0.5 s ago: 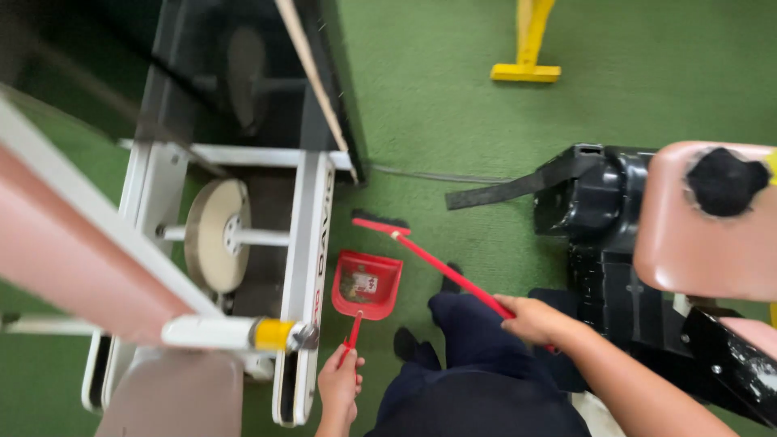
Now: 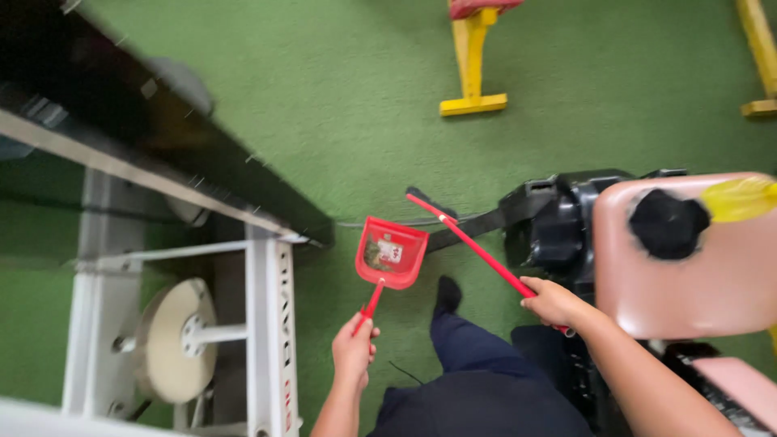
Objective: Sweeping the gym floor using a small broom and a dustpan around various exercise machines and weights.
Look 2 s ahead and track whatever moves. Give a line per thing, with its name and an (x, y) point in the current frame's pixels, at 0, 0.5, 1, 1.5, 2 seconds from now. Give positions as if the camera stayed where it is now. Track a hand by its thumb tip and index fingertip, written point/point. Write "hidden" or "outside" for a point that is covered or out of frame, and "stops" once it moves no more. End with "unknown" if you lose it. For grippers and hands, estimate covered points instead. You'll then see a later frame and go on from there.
red dustpan: (390, 255) (474, 140) (509, 88) (485, 53) (486, 42)
small red broom: (476, 248) (566, 147) (632, 89) (583, 72) (538, 76)
left hand: (367, 318)/(364, 309) (451, 182)/(445, 179) (474, 104)/(469, 107) (457, 59)/(451, 64) (460, 45)/(457, 52)
right hand: (523, 303)/(521, 275) (603, 200)/(607, 187) (636, 146)/(635, 144) (568, 103)/(568, 108) (543, 114)/(552, 112)

